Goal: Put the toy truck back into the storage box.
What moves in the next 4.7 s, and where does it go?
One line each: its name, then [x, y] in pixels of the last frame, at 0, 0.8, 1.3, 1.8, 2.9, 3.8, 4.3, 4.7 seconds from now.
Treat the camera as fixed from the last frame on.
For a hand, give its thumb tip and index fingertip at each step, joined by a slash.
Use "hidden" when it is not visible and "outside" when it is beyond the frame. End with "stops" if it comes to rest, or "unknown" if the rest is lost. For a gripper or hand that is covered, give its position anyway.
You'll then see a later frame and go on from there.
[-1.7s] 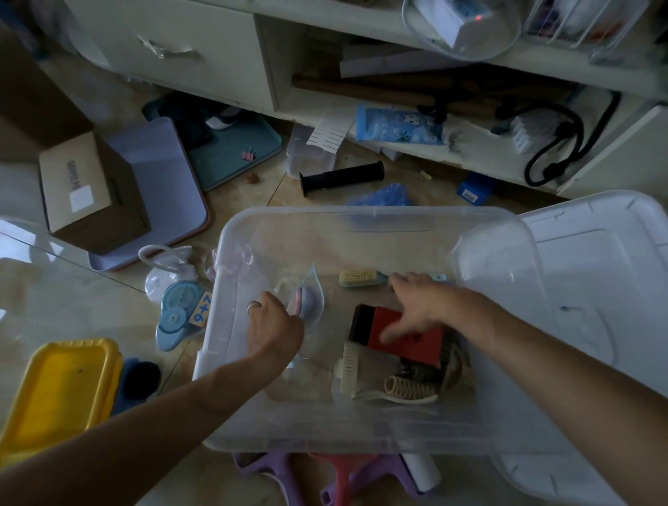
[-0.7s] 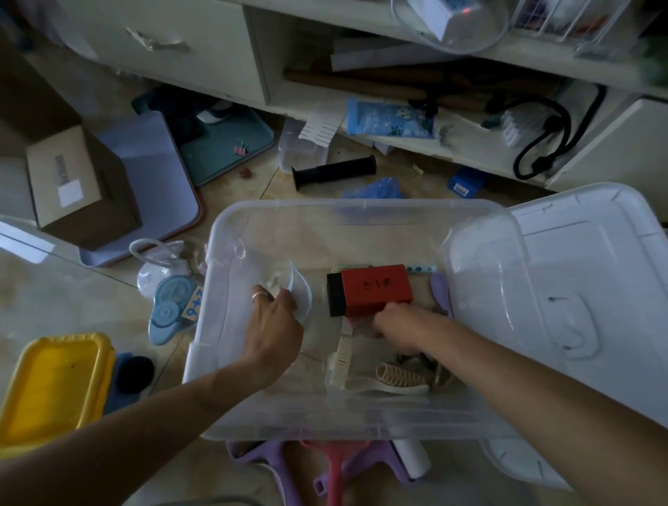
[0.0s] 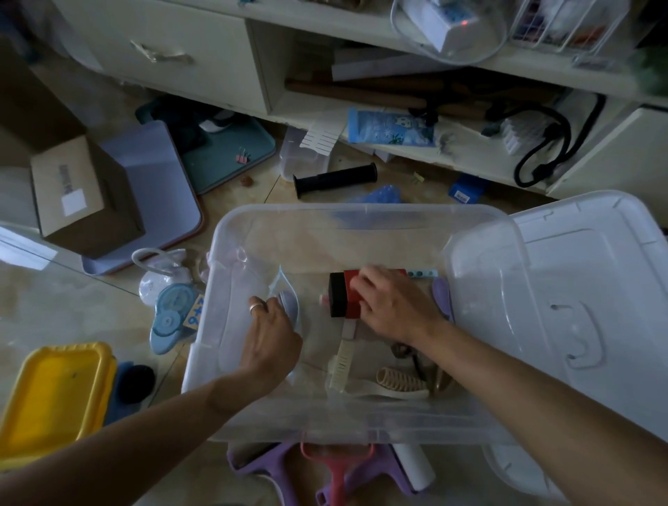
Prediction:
red and black box: [360, 294] [389, 304] [354, 302] [399, 303] stops
clear zip bag with blue seal: [285, 303] [294, 316] [295, 314] [305, 318] [307, 324] [329, 330] stops
white handled brush: [385, 390] [385, 390] [385, 390] [376, 385] [347, 356] [330, 310] [327, 317] [330, 319]
purple handled brush: [443, 298] [443, 298] [443, 298] [443, 298] [443, 298] [443, 298] [410, 298] [382, 297]
left hand: [280, 339]/[279, 308] [290, 349]/[277, 309] [289, 351]/[277, 305] [300, 350]/[289, 308] [318, 365]/[295, 308] [334, 384]/[332, 318] [331, 376]/[314, 312] [336, 373]/[319, 307]
right hand: [361, 302]/[354, 289] [412, 315]/[388, 270] [354, 307]/[350, 283] [382, 386]/[387, 367] [377, 380]/[357, 344] [334, 322]/[331, 323] [447, 295]/[447, 287] [433, 319]/[434, 316]

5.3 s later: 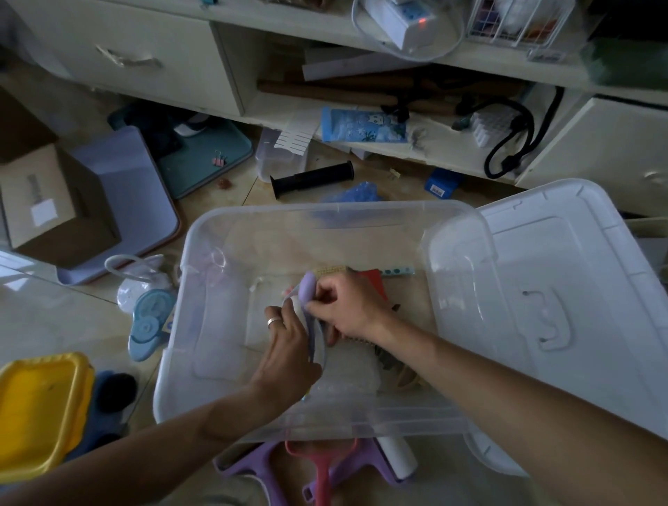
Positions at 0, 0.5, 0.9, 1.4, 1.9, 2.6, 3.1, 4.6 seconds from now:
clear zip bag with blue seal: [310, 336] [315, 308] [332, 290] [314, 305] [315, 305] [311, 295] [336, 293] [183, 268]
left hand: [316, 369]/[295, 299] [312, 353]/[308, 286] [312, 313]/[303, 289] [310, 297]/[285, 266] [311, 287]/[289, 257] [259, 272]/[263, 257] [323, 316]/[311, 296] [222, 285]/[213, 299]
right hand: [306, 304]/[313, 313] [313, 307]/[315, 308] [356, 259]/[354, 269] [304, 290]/[303, 276] [307, 284]/[312, 279] [359, 305]/[357, 289] [357, 254]/[361, 254] [192, 269]/[210, 219]

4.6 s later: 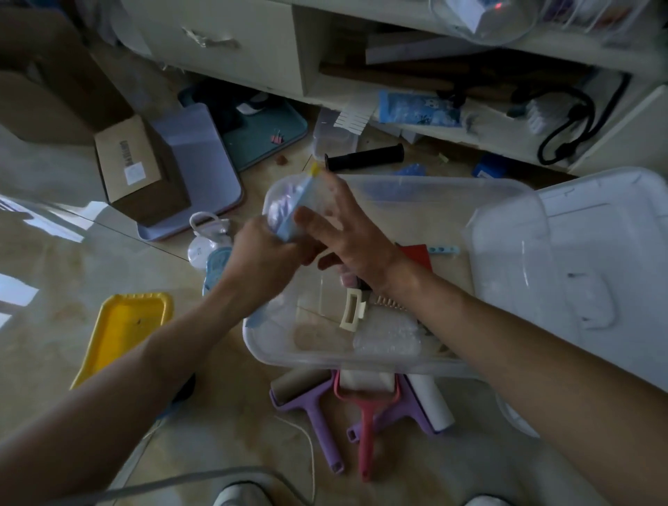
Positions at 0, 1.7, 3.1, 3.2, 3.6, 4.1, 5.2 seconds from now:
red and black box: [411, 260] [411, 260] [411, 260] [411, 260] [407, 263] [401, 266] [373, 240]
clear zip bag with blue seal: [295, 209] [247, 417] [250, 428] [250, 428] [245, 415] stops
left hand: [311, 233]/[302, 244] [228, 469]/[257, 404] [225, 436]/[243, 401] [238, 437]/[249, 393] [352, 275]/[348, 271] [379, 280]/[372, 253] [379, 266]/[343, 242]
right hand: [297, 213]/[305, 175] [251, 413]/[270, 416] [276, 416]/[272, 401] [263, 407]/[267, 400] [340, 267]/[341, 268] [451, 281]/[448, 273] [389, 214]/[394, 218]

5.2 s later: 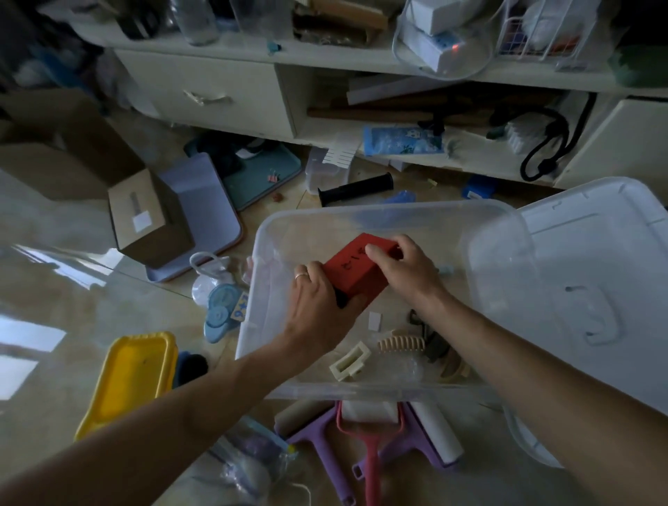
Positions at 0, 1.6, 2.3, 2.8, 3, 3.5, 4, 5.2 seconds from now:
red and black box: [358, 267] [145, 285] [159, 293] [169, 295] [167, 294] [171, 305] stops
bunch of hair claw clips: [400, 344] [400, 344] [400, 344] [400, 344] [400, 344] [400, 344] [399, 348] [391, 358]
left hand: [364, 292]/[330, 271] [163, 283]/[126, 312] [176, 285]/[138, 304] [186, 309]/[162, 312] [186, 299]/[155, 307] [291, 231]/[285, 214] [364, 372]/[357, 342] [396, 347]/[391, 348]
right hand: [370, 241]/[378, 245] [344, 284]/[329, 288] [330, 298]/[317, 302] [326, 299]/[319, 311] [328, 303]/[320, 312] [403, 307]/[395, 305] [400, 335]/[399, 317] [405, 353]/[388, 333]

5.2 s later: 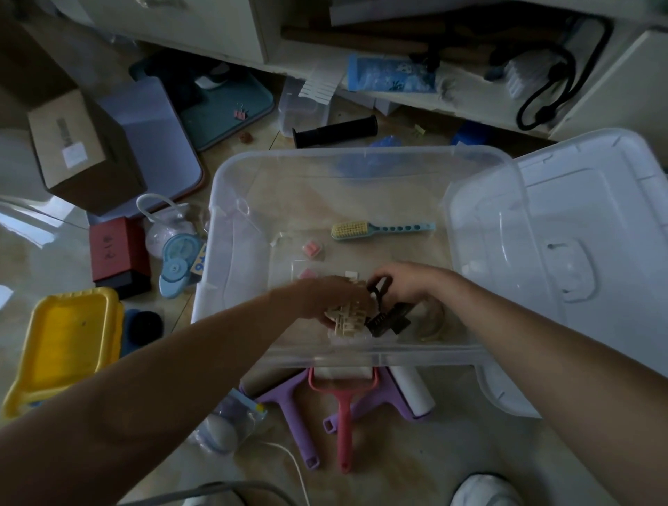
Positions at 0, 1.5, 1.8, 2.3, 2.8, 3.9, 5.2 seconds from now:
bunch of hair claw clips: [366, 315] [391, 457] [387, 462] [391, 489] [388, 484] [385, 496] [396, 481]
left hand: [374, 304]/[368, 304] outside/[396, 442] [416, 502]/[377, 414] outside/[390, 456] outside/[384, 447] [407, 494]/[394, 412] [456, 318]/[446, 323]
right hand: [383, 310]/[366, 289] [411, 469]/[403, 446] [403, 476]/[396, 446] [407, 505]/[391, 464] [424, 494]/[399, 465] [403, 448]/[396, 428] [446, 312]/[452, 338]

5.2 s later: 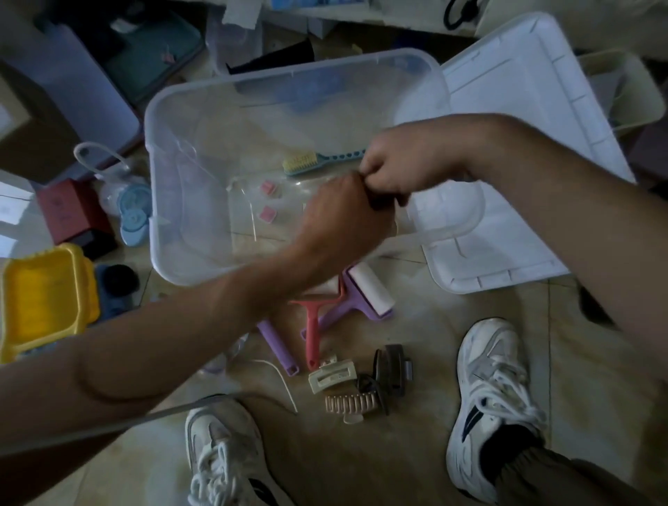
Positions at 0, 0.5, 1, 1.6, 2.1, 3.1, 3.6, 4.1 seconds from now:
bunch of hair claw clips: [363, 383] [363, 383] [363, 383] [363, 383] [363, 383] [363, 383] [363, 383] [370, 405]
tan hair claw clip: [391, 229] [391, 229] [378, 242] [348, 221] [356, 182] [437, 390] hidden hidden
blue brush with yellow bristles: [329, 160] [329, 160] [335, 160] [331, 179] [348, 136] [396, 311] [389, 330] [387, 351]
left hand: [382, 197]/[377, 206] [349, 203]/[341, 183] [314, 205]/[316, 148] [313, 187]/[312, 182] [322, 172]/[321, 162] [376, 352]/[375, 326] [381, 372]/[377, 337] [377, 397]/[373, 377]
right hand: [368, 188]/[375, 209] [370, 210]/[375, 207] [380, 236]/[382, 222] [355, 227]/[355, 216] [361, 182]/[361, 169] [424, 360]/[424, 357] [406, 361]/[397, 334] [390, 386]/[390, 357]

